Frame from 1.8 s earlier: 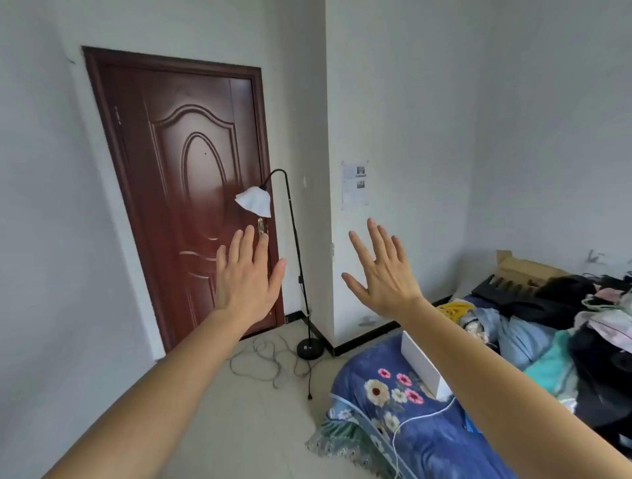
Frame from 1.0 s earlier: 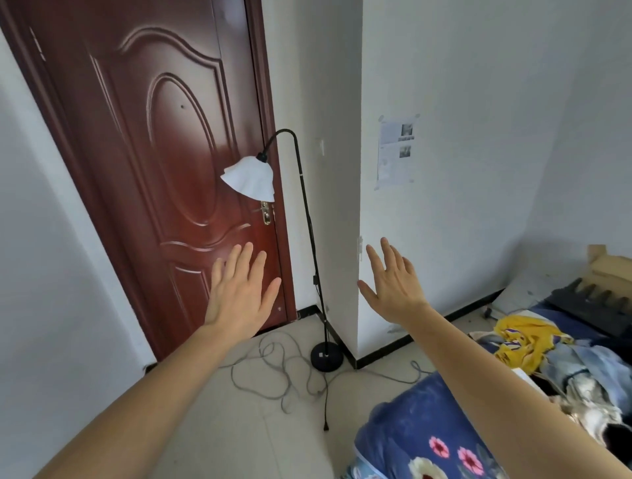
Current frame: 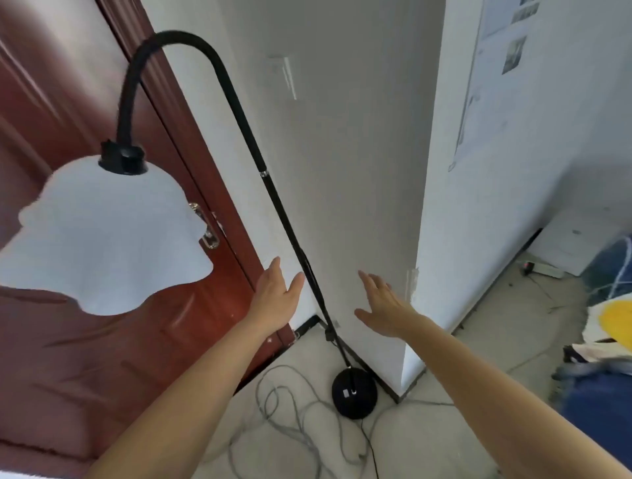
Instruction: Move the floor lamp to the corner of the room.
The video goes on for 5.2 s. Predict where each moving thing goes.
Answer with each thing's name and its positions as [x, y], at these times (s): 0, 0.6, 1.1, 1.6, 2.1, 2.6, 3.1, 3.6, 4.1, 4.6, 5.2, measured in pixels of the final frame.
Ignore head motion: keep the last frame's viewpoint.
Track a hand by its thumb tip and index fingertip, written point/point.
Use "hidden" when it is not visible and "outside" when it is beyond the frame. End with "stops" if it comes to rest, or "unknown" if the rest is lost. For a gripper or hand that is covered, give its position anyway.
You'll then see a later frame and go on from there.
black floor lamp with white shade: [299, 255] [301, 263] [350, 257] [547, 418] hidden hidden hidden hidden hidden hidden hidden
left hand: [301, 273]/[276, 257] [293, 241]/[301, 254] [288, 240]/[296, 259] outside unknown
right hand: [356, 309]/[362, 270] [315, 305]/[313, 283] [308, 316]/[311, 310] outside unknown

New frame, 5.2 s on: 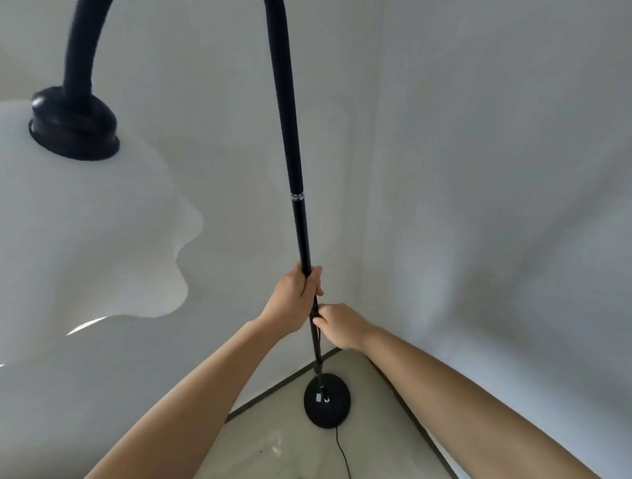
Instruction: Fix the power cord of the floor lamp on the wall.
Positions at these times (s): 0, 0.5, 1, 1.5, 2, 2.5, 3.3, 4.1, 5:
black floor lamp with white shade: [307, 272] [322, 268] [333, 258] [324, 244] [318, 371] stops
black lamp power cord: [341, 449] [341, 449] [352, 377] [404, 409] [415, 436] outside [455, 426] [429, 443] [402, 396]
left hand: [315, 266]/[316, 283] [315, 258]/[317, 276] [318, 251]/[322, 264] [316, 255]/[319, 259] [393, 363]/[410, 370] [441, 361]/[427, 361] [435, 350]/[429, 354] [422, 421]/[421, 431] [419, 407]/[421, 408]
right hand: [314, 318]/[318, 328] [314, 317]/[324, 302] [362, 342]/[370, 363] [408, 418]/[391, 420] [425, 467]/[410, 475] outside outside [448, 466]/[432, 465] [429, 430]/[420, 430]

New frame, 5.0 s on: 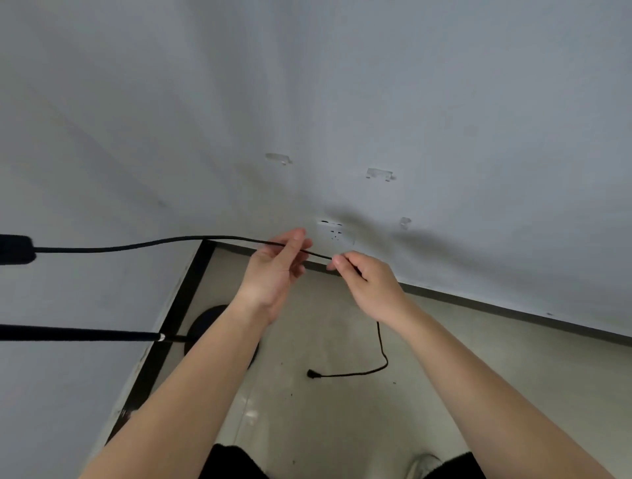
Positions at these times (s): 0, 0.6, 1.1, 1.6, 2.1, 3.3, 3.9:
black lamp power cord: [267, 243] [252, 210] [230, 193] [229, 181] [234, 193] [262, 167] [275, 173]
left hand: [301, 235]/[306, 235] [280, 212]/[285, 214] [251, 185]/[255, 187] [259, 162]/[261, 166] [254, 167]/[262, 172] [305, 169]/[309, 169] [337, 172]/[339, 172]
right hand: [338, 256]/[327, 268] [324, 241]/[312, 248] [311, 222]/[303, 225] [306, 184]/[302, 189] [294, 164]/[292, 161] [367, 218]/[361, 218] [387, 203]/[384, 210]

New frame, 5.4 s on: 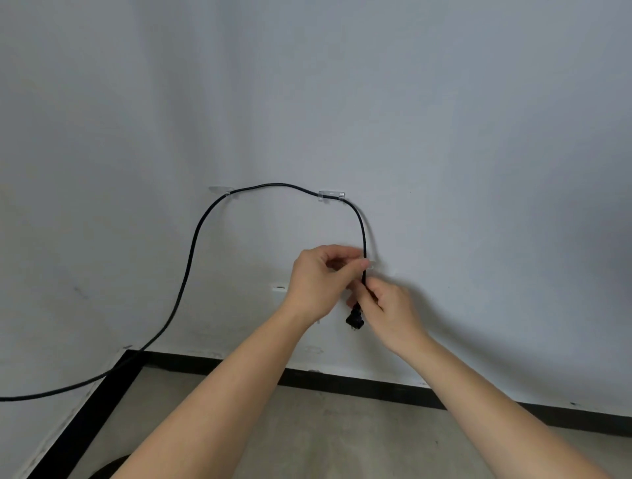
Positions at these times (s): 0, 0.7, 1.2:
left hand: [363, 261]/[363, 256] [358, 253]/[361, 256] [313, 291]/[310, 274]
right hand: [353, 279]/[346, 297] [377, 291]/[377, 286] [363, 288]/[362, 290]

